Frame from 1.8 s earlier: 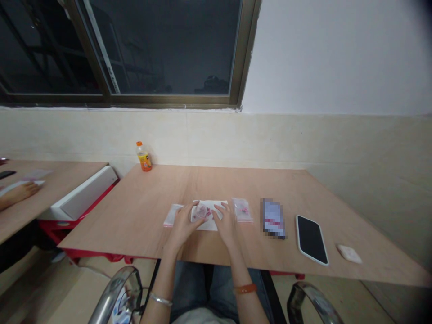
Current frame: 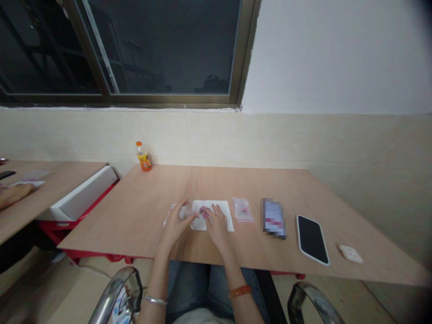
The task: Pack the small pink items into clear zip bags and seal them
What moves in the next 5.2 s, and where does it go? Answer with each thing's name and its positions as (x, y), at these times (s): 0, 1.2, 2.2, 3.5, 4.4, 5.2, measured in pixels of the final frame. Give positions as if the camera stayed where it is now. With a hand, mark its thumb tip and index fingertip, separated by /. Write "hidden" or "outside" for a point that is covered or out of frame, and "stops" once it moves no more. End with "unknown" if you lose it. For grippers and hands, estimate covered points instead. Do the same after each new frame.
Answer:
clear zip bag: (187, 213) (189, 216) (196, 219) (199, 216) stops
left hand: (195, 213)/(189, 201) (197, 218)/(193, 204) (201, 216)/(197, 204) stops
right hand: (208, 217)/(205, 209) (213, 208)/(211, 209) (210, 224)/(208, 222) (211, 218)/(211, 217) (211, 209)/(211, 213) unknown

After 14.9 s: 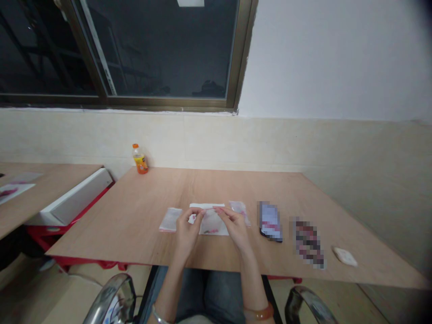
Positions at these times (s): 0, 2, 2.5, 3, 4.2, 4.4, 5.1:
clear zip bag: (210, 221) hidden (241, 216) stops
clear zip bag: hidden (171, 219) (171, 219) (162, 212) (201, 218) (199, 218) (197, 214)
left hand: (203, 211)/(204, 214) (210, 216)/(212, 212) (165, 224)/(156, 229) (160, 214)/(160, 219) (204, 216)/(206, 219) (200, 214)/(204, 218) (197, 210)/(199, 211)

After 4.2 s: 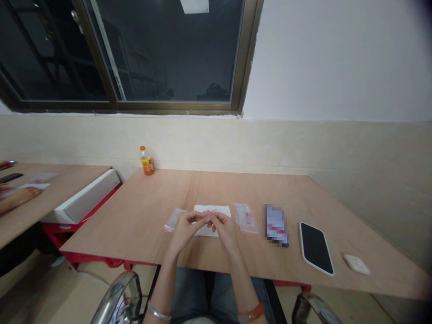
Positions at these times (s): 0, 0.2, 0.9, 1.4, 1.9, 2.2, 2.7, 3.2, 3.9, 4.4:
clear zip bag: (206, 219) (205, 219) (203, 215) (210, 216) (207, 220) (210, 226) (190, 217) stops
left hand: (209, 217)/(211, 220) (206, 215)/(209, 220) (202, 211)/(204, 213) (209, 216)/(208, 215) (207, 224)/(211, 209) (209, 233)/(214, 214) (199, 220)/(193, 207) (201, 223)/(196, 210) (200, 217)/(196, 206) (199, 216)/(195, 206)
right hand: (209, 212)/(206, 220) (208, 214)/(204, 221) (207, 216)/(207, 224) (214, 216)/(212, 216) (212, 222)/(211, 210) (210, 227)/(206, 217) (210, 226)/(209, 224) (217, 214)/(215, 213) (209, 223)/(203, 216) (208, 226)/(203, 222)

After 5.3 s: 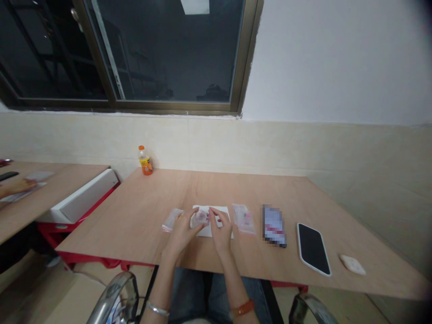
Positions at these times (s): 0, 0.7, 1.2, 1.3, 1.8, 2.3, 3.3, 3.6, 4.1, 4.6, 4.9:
left hand: (202, 223)/(200, 209) (196, 217)/(192, 206) (200, 221)/(197, 210) (203, 223)/(200, 212) (204, 226)/(201, 213) (199, 227)/(200, 210) (202, 226)/(199, 212) (198, 225)/(196, 210) (195, 223)/(194, 209) (198, 224)/(195, 211) (202, 228)/(200, 215)
right hand: (211, 214)/(209, 210) (203, 229)/(196, 226) (221, 211)/(218, 208) (222, 210)/(219, 207) (212, 217)/(209, 213) (208, 227)/(204, 223) (212, 215)/(209, 210) (204, 226)/(199, 219) (200, 229)/(193, 226) (207, 218)/(205, 215) (210, 213)/(208, 209)

